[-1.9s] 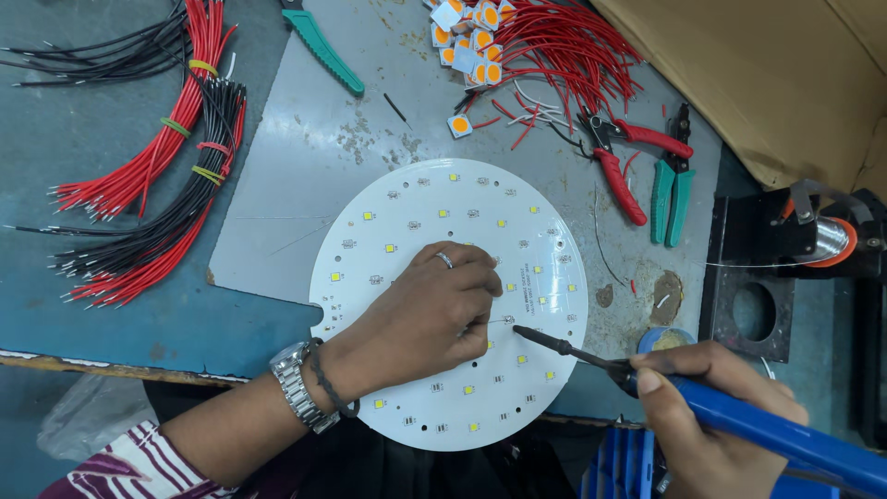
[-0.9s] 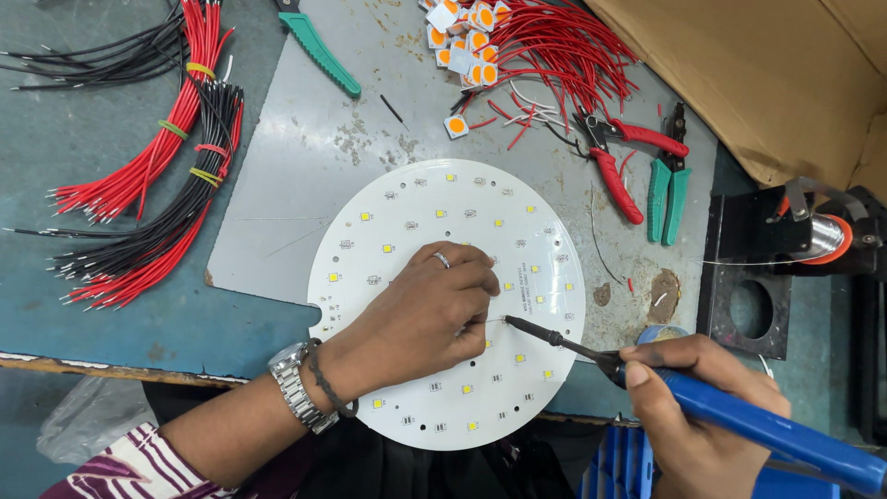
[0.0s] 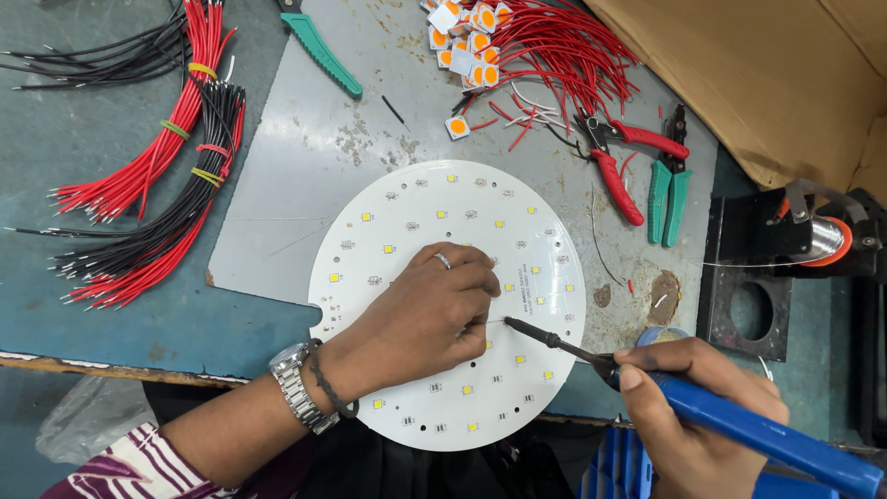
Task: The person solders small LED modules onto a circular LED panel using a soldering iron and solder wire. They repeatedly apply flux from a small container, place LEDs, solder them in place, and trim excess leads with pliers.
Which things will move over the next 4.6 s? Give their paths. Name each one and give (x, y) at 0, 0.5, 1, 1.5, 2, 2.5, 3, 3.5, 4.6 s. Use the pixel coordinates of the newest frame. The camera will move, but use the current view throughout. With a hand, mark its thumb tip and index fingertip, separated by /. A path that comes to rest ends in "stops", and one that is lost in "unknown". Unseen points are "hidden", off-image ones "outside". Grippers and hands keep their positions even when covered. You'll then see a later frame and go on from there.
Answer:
blue soldering iron: (686, 399) (700, 389) (696, 378) (688, 390) (697, 392) (688, 391) (693, 388) (698, 393) (717, 391)
right hand: (633, 370)/(636, 356) (643, 366)/(642, 351) (642, 355)/(640, 345) (635, 364)/(638, 353) (640, 365)/(643, 348) (631, 364)/(635, 348) (636, 364)/(637, 350) (643, 363)/(645, 348) (665, 360)/(668, 344)

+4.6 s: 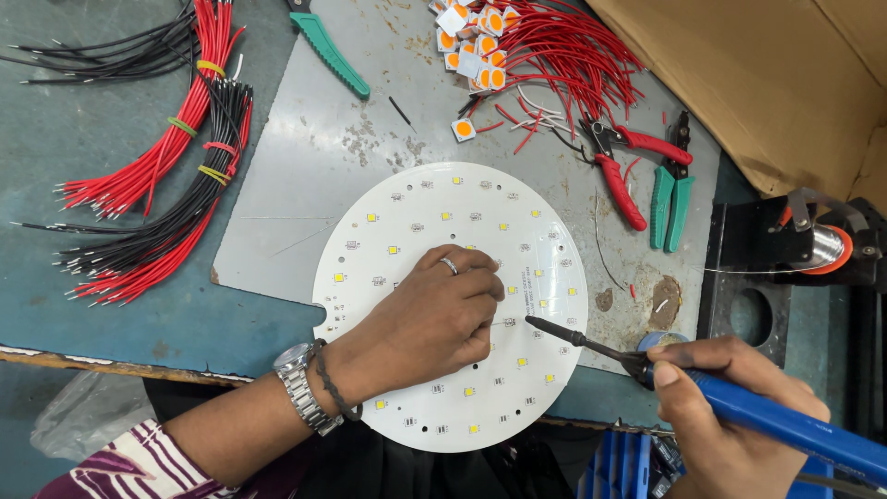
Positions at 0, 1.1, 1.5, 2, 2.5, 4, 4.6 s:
blue soldering iron: (718, 396) (705, 401) (697, 396) (693, 397) (707, 396) (710, 399) (697, 394)
left hand: (484, 327)/(477, 325) (477, 342)/(474, 328) stops
right hand: (667, 365)/(671, 349) (645, 367)/(650, 354) (637, 364)/(642, 355) (632, 365)/(637, 355) (649, 367)/(654, 352) (653, 374)/(658, 356) (638, 365)/(641, 351)

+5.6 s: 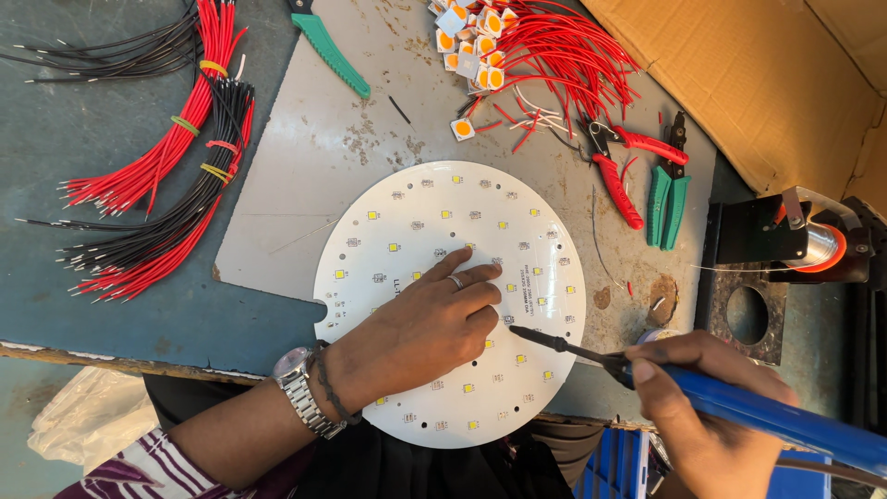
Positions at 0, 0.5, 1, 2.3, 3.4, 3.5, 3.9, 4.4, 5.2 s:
blue soldering iron: (700, 391) (746, 408) outside hidden hidden hidden hidden hidden hidden
red-handled cutting pliers: (618, 157) (618, 157) (618, 157) (618, 157) (573, 338) (573, 338) (569, 337) (568, 337) (623, 171)
left hand: (470, 342)/(471, 329) (472, 343)/(473, 330) (483, 334)/(475, 328) (477, 333)/(466, 330) (476, 335)/(475, 324) (476, 336)/(476, 324) (479, 334)/(479, 322) (478, 333)/(478, 325) (491, 315)/(488, 308)
right hand: (643, 367)/(644, 352) (698, 382)/(701, 368) outside/(878, 437) (656, 267)/(687, 199) (582, 366)/(549, 303) (585, 364)/(548, 306) (598, 351)/(543, 308) (602, 358)/(552, 307) (636, 242)/(661, 170)

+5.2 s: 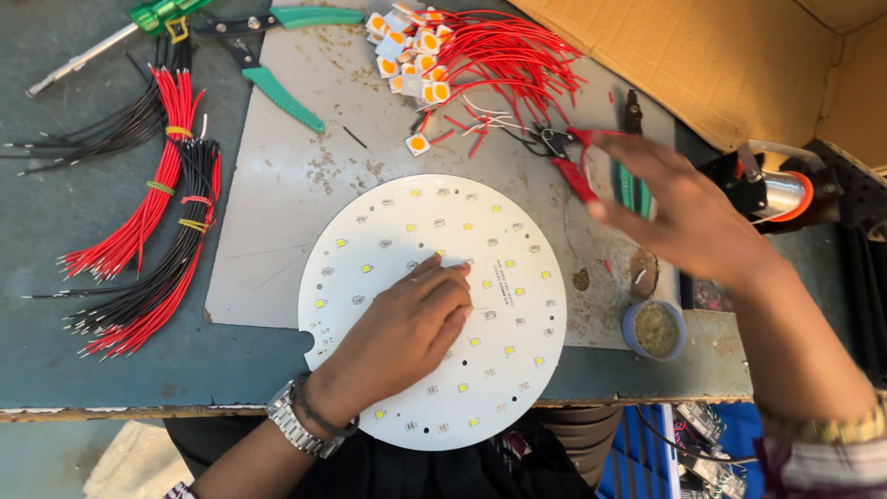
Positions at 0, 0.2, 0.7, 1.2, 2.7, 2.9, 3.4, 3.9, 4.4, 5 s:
blue soldering iron: hidden hidden outside outside hidden hidden hidden hidden hidden (805, 399)
small round flux container: (653, 328) (653, 328) (646, 334) (634, 391) (596, 397) (634, 377) (639, 333) stops
short thin bare wire: hidden hidden hidden (600, 401) (553, 403) (542, 391) (516, 315) (549, 304) hidden hidden
left hand: (467, 314)/(464, 307) (467, 308)/(462, 302) (551, 372)/(550, 367) (587, 404)/(578, 415) (541, 409)/(533, 408) (522, 398)/(515, 397) (492, 322)/(490, 315) (540, 312)/(534, 310) (536, 314)/(529, 316) (529, 320)/(526, 315)
right hand: (598, 221)/(611, 149) (647, 352)/(687, 242) (619, 363)/(710, 301) (597, 407)/(757, 413) (574, 422)/(704, 383) (602, 399)/(738, 357) (656, 359)/(765, 314) (870, 320)/(850, 318) (879, 335)/(848, 337) (792, 372)/(778, 366)

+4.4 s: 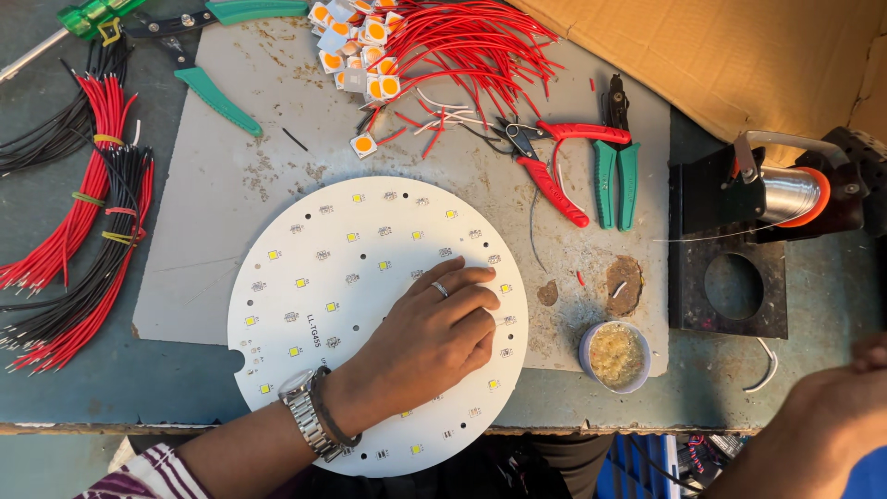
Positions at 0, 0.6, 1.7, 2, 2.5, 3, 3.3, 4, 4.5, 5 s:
blue soldering iron: hidden (793, 454) (690, 392) (701, 382) (722, 389) (684, 393) (662, 395) (704, 387) (691, 381) (702, 385)
left hand: (487, 334)/(477, 336) (481, 340)/(478, 334) (476, 343)/(481, 329) (476, 343)/(483, 329) (479, 343)/(485, 327) (477, 343)/(483, 329) (478, 343)/(483, 328) stops
right hand: outside/(878, 365) (787, 414)/(773, 403) (639, 354)/(645, 346) (646, 345)/(649, 335) (669, 350)/(672, 348) (627, 352)/(630, 344) (617, 360)/(621, 348) (647, 346)/(650, 337) (632, 338)/(635, 329) (642, 344)/(646, 332)

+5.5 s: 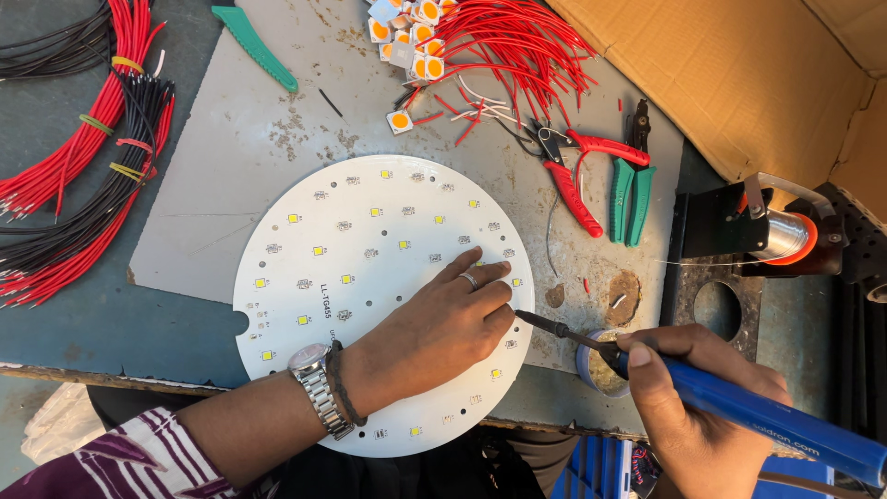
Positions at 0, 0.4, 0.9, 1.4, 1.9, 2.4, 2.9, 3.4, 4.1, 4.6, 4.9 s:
blue soldering iron: (696, 387) (711, 396) (781, 438) outside outside outside stops
red-handled cutting pliers: (579, 162) (579, 162) (579, 162) (579, 162) (579, 162) (579, 162) (591, 172) (591, 318) (569, 323) stops
right hand: (638, 344)/(640, 337) (652, 354)/(653, 345) (748, 372)/(742, 363) outside outside (589, 259)/(632, 172) (586, 213)/(593, 130) (601, 349)/(564, 287) (598, 341)/(546, 293) (590, 346)/(550, 300) (590, 339)/(550, 300)

